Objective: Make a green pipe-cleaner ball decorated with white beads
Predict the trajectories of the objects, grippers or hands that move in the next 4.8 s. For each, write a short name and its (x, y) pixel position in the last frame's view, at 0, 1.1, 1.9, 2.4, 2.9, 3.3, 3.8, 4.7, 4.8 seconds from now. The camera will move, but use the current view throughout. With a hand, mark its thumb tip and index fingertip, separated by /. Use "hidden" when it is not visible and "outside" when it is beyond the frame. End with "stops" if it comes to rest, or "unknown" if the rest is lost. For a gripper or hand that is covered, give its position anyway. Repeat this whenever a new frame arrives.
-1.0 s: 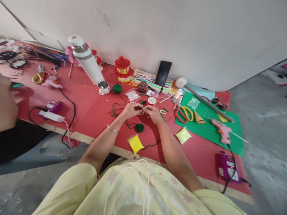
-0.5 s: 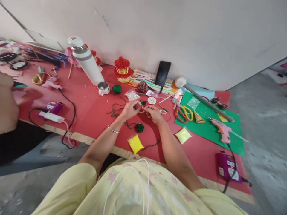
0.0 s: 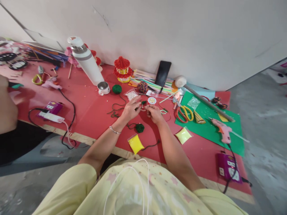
left hand: (141, 107)/(142, 107) (137, 103)/(135, 104) (144, 109)/(143, 111) (144, 108)/(142, 110) (142, 105)/(140, 107) (140, 106)/(138, 107) (147, 113)/(143, 111) (145, 110)/(142, 111) (145, 110)/(141, 110)
right hand: (144, 107)/(146, 109) (142, 110)/(142, 110) (146, 106)/(145, 109) (150, 104)/(150, 107) (149, 104)/(149, 102) (148, 105)/(149, 102) (145, 108)/(145, 105) (147, 111)/(145, 112) (148, 111)/(146, 112)

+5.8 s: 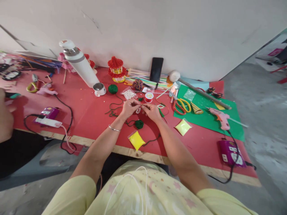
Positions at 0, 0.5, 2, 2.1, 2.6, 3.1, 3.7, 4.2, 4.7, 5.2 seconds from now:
white bead string loop: (139, 110) (138, 109) (145, 108) (144, 109) (142, 105) stops
right hand: (142, 106)/(140, 107) (144, 106)/(144, 109) (148, 105)/(147, 106) (148, 105)/(146, 106) (145, 105)/(144, 107) (141, 109)/(141, 100) (145, 105)/(144, 101) (140, 108)/(140, 108) (145, 105)/(143, 104) (141, 106)/(142, 103)

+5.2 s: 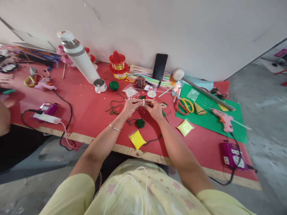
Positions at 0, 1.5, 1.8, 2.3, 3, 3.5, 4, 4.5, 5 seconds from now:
left hand: (143, 103)/(143, 101) (143, 102)/(142, 105) (140, 99)/(139, 103) (144, 106)/(145, 107) (143, 104)/(144, 103) (142, 104)/(143, 103) (141, 103)/(140, 103) stops
right hand: (143, 105)/(144, 101) (149, 102)/(148, 103) (148, 102)/(148, 104) (145, 102)/(144, 104) (146, 100)/(145, 104) (145, 100)/(144, 103) (142, 104)/(141, 105) (143, 105)/(142, 102) (151, 98)/(148, 100)

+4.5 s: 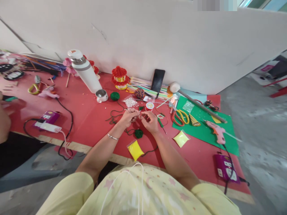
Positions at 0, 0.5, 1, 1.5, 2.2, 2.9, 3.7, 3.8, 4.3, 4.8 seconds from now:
white bead string loop: (139, 116) (142, 112) (142, 119) (139, 114) (134, 108) (143, 118) (136, 115) stops
scissors with red and yellow handles: (178, 114) (178, 114) (178, 114) (178, 114) (178, 114) (178, 114) (175, 111) (175, 111) (175, 113) (155, 129)
left hand: (140, 113)/(139, 115) (141, 112)/(138, 114) (142, 112)/(140, 114) (139, 109)/(136, 114) (137, 108)/(134, 107) (143, 115)/(142, 117) (137, 112)/(139, 113) stops
right hand: (142, 116)/(141, 114) (149, 110)/(146, 112) (142, 115)/(140, 114) (142, 118)/(141, 119) (144, 114)/(143, 116) (146, 113)/(144, 109) (175, 115)/(177, 111) (175, 114)/(179, 110) (167, 115)/(173, 108) (150, 130)/(152, 132)

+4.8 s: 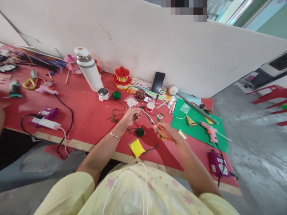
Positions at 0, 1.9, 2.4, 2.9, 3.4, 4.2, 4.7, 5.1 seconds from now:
white bead string loop: (138, 114) (141, 112) (139, 113) (140, 113) (141, 113) (144, 114) stops
scissors with red and yellow handles: (157, 127) (166, 122) (149, 121) (151, 122) (151, 123) (182, 118) stops
right hand: (152, 128)/(154, 130) (158, 122)/(159, 116) (146, 124)/(150, 115) (146, 122)/(151, 114) (146, 125)/(150, 119) (164, 114)/(165, 109) (144, 114)/(143, 112) (146, 114)/(145, 110)

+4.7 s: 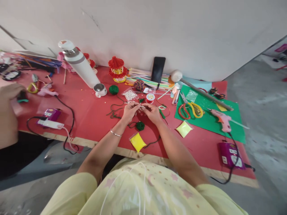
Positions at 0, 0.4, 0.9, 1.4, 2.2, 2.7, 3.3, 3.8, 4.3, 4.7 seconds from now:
white bead string loop: (142, 107) (143, 108) (144, 108) (142, 107) (142, 109) (141, 109) (142, 112) (141, 113) hidden hidden
long dark green yarn strand: (115, 110) (115, 110) (115, 110) (115, 110) (115, 110) (115, 110) (117, 111) (115, 109) (115, 108) (126, 110)
left hand: (141, 106)/(140, 106) (141, 108)/(141, 105) (144, 109)/(142, 108) (142, 109)/(141, 109) (140, 109)/(140, 110) (139, 110)/(139, 111) (132, 124)/(133, 123) (135, 114)/(137, 114) (136, 112)/(140, 110) (115, 98)/(118, 99)
right hand: (142, 107)/(141, 105) (145, 107)/(143, 103) (146, 107)/(144, 104) (141, 110)/(141, 105) (141, 109)/(140, 104) (140, 110)/(139, 108) (140, 113)/(139, 112) (140, 114)/(140, 112) (138, 116)/(137, 115) (139, 116)/(139, 117)

